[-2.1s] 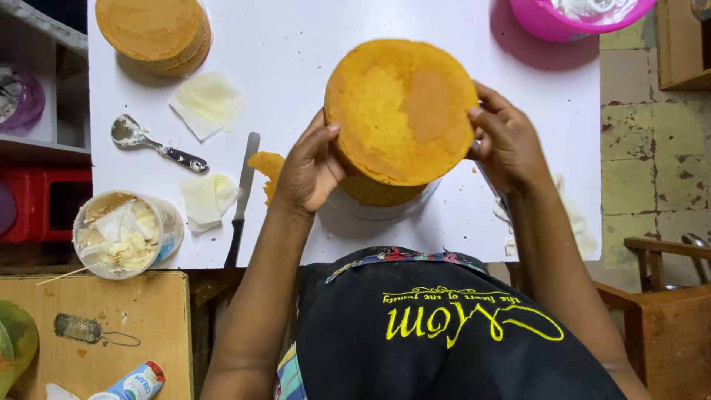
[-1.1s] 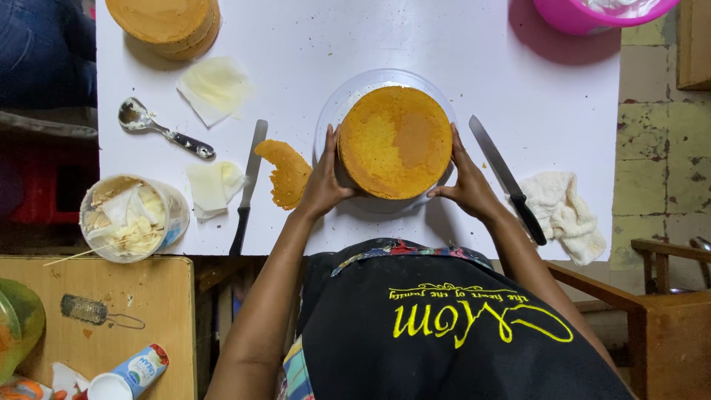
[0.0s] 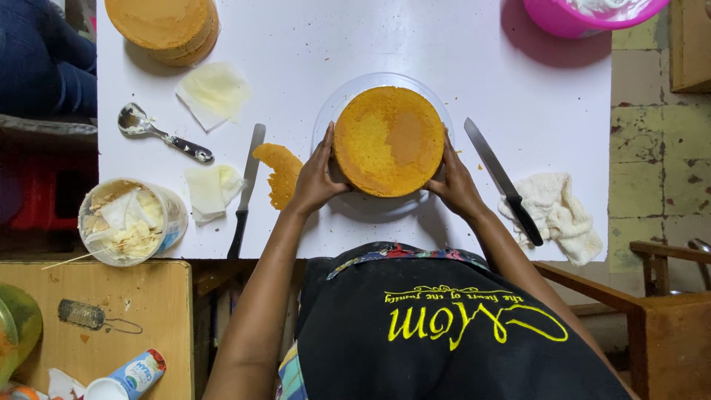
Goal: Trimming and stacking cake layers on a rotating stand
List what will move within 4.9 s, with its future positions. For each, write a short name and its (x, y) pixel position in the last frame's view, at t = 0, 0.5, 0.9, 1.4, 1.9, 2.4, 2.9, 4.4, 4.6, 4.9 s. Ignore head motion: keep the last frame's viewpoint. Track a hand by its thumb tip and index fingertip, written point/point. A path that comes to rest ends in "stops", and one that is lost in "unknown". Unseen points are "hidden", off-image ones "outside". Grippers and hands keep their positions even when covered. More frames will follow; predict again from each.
left hand: (350, 184)/(332, 118) (403, 194)/(405, 151) (404, 193)/(407, 158) (337, 153)/(318, 129) (316, 147)/(304, 132) (298, 181)/(286, 161) (273, 166)/(273, 168) (344, 112)/(349, 99) (345, 117)/(355, 107) (349, 119)/(358, 111)
right hand: (414, 183)/(442, 126) (408, 196)/(412, 146) (407, 192)/(408, 149) (450, 135)/(454, 111) (446, 125)/(447, 110) (407, 77)/(404, 48) (383, 72)/(378, 53) (344, 90)/(350, 109) stops

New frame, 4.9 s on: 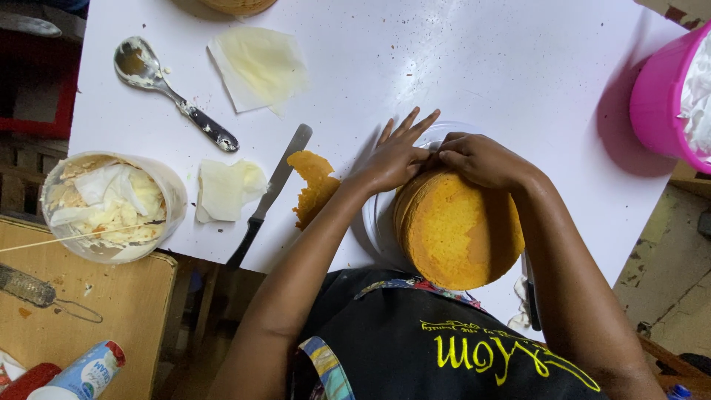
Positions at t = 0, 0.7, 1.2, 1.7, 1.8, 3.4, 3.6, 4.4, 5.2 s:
golden cake layer with a brown patch: (465, 228) (469, 229) (474, 233) (470, 232) (469, 227) (457, 195) stops
white rotating cake stand: (435, 198) (435, 198) (435, 198) (435, 198) (435, 198) (435, 198) (435, 198) (435, 198) (421, 162)
spray bottle with yellow and green head: hidden hidden hidden hidden hidden outside outside (537, 320) (608, 251)
left hand: (418, 171)/(432, 166) (396, 195)/(417, 166) (397, 221)/(423, 182) (405, 219)/(424, 191) (400, 222)/(415, 189) outside outside (453, 347)/(464, 326) (348, 159)/(353, 156)
right hand: (437, 151)/(433, 166) (515, 143)/(456, 162) (566, 231)/(526, 190) (548, 229)/(532, 192) (548, 227)/(538, 197) (449, 230)/(453, 217) (475, 237)/(447, 224) (526, 320)/(573, 307) (539, 252)/(536, 245)

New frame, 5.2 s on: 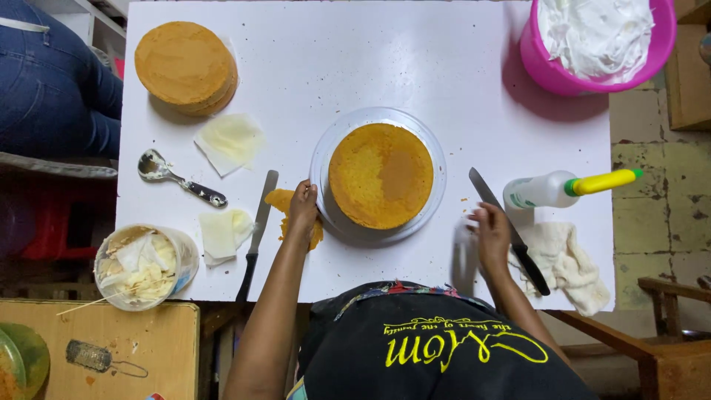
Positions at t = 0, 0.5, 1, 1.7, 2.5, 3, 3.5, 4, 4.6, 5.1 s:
spray bottle with yellow and green head: (561, 189) (561, 189) (561, 189) (474, 247) (470, 280) (475, 287) (489, 292) (471, 280) (484, 292) (493, 295)
left hand: (311, 187)/(317, 184) (312, 149)/(321, 146) (306, 174)/(312, 172) (308, 210)/(314, 203) (307, 231)/(301, 214) (341, 228)/(344, 224) (312, 215)/(325, 217) (354, 238)/(362, 240) (315, 226)/(328, 225) (313, 226)/(327, 225)
right hand: (489, 208)/(488, 204) (437, 138)/(430, 143) (543, 202)/(570, 214) (459, 251)/(463, 227) (457, 289)/(464, 285) (456, 292)/(467, 288) (463, 297)/(474, 290) (457, 287)/(466, 284) (463, 294)/(473, 285) (472, 299)/(481, 293)

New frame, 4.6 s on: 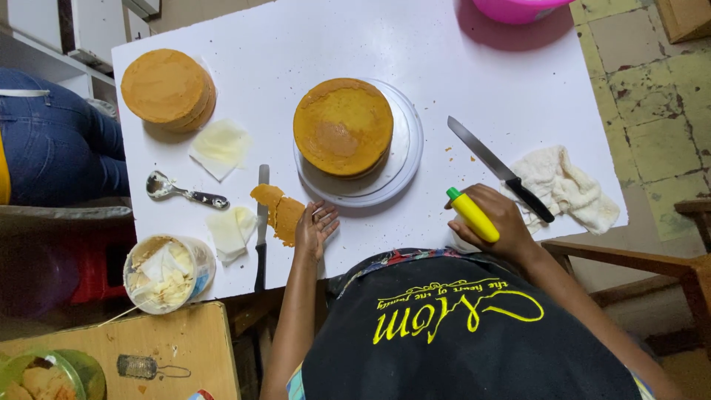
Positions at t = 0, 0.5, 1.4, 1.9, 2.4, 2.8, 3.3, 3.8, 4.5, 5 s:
white rotating cake stand: (358, 146) (358, 144) (356, 148) (355, 146) (357, 146) (357, 146) (357, 146) (356, 146) (355, 159) (354, 163)
spray bottle with yellow and green head: (472, 220) (480, 219) (470, 219) (479, 210) (470, 218) (482, 221) (470, 218) (479, 214) (525, 101) (524, 102)
left hand: (311, 204)/(324, 203) (309, 206)/(323, 204) (316, 201)/(327, 202) (318, 195)/(326, 198) (367, 95)/(366, 66) (387, 117)/(387, 111) (297, 210)/(291, 202) (344, 204)/(344, 203) (325, 203)/(324, 206) (292, 174)/(296, 173)
right hand: (447, 222)/(457, 213) (453, 222)/(464, 217) (455, 222)/(467, 220) (455, 214)/(468, 209) (448, 226)/(460, 220) (460, 225)/(468, 219) (448, 221)/(460, 220) (453, 216)/(463, 208) (520, 96)/(562, 84) (427, 146)/(414, 153)

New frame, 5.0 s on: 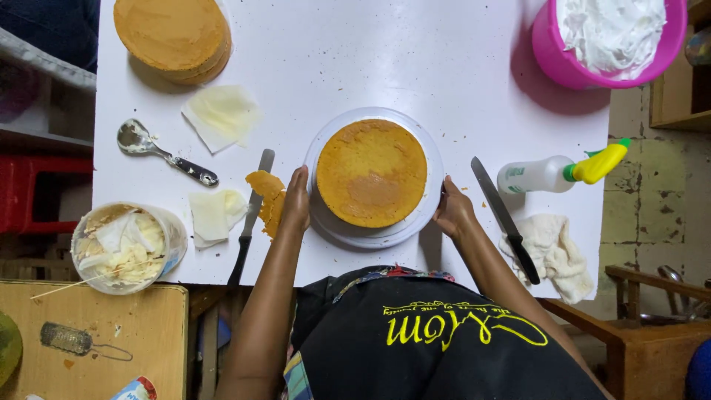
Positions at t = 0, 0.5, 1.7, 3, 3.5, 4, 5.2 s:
golden cake layer with a brown patch: (371, 172) (371, 172) (382, 170) (373, 130) (369, 134) (369, 147) (326, 70)
pale cake layer with a small brown spot: hidden hidden (402, 204) (402, 204) (402, 204) (402, 204) (381, 173)
spray bottle with yellow and green head: (558, 173) (558, 173) (558, 173) (482, 250) (490, 262) (460, 270) (434, 234)
left hand: (303, 170)/(305, 166) (308, 164)/(314, 168) (345, 176)/(350, 158) (321, 140)/(339, 140) (316, 147)/(334, 143) (323, 161)/(337, 137) (345, 183)/(328, 157)
right hand: (447, 178)/(430, 179) (433, 143)/(428, 147) (485, 180)/(512, 153) (475, 257)/(471, 247) (481, 264)/(477, 263) (441, 269)/(452, 272) (419, 226)/(421, 206)

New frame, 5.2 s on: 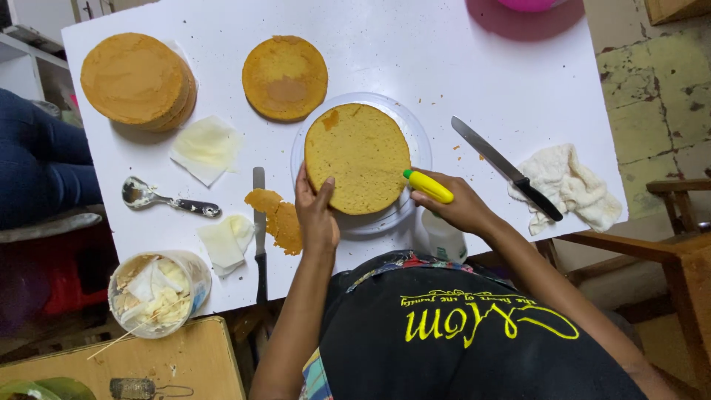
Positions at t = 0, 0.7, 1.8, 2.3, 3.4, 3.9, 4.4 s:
pale cake layer with a small brown spot: (357, 158) (378, 29) (379, 41) stops
brown-topped cake layer: hidden (372, 160) (357, 157) (356, 158) (332, 137) (358, 162) (309, 82)
spray bottle with yellow and green head: (435, 202) (468, 225) (423, 226) (449, 213) (472, 226) (472, 219) (455, 213)
left hand: (332, 178)/(310, 159) (349, 45)/(351, 32) (318, 175)/(301, 168) (305, 176)/(295, 164) (298, 158)/(306, 155) (324, 188)/(328, 167) (291, 104)/(288, 86)
right hand: (412, 198)/(411, 178) (448, 230)/(455, 229) (410, 233)/(422, 231) (431, 221)/(442, 221) (450, 229)/(460, 224) (447, 225)/(459, 224) (433, 217)/(442, 214)

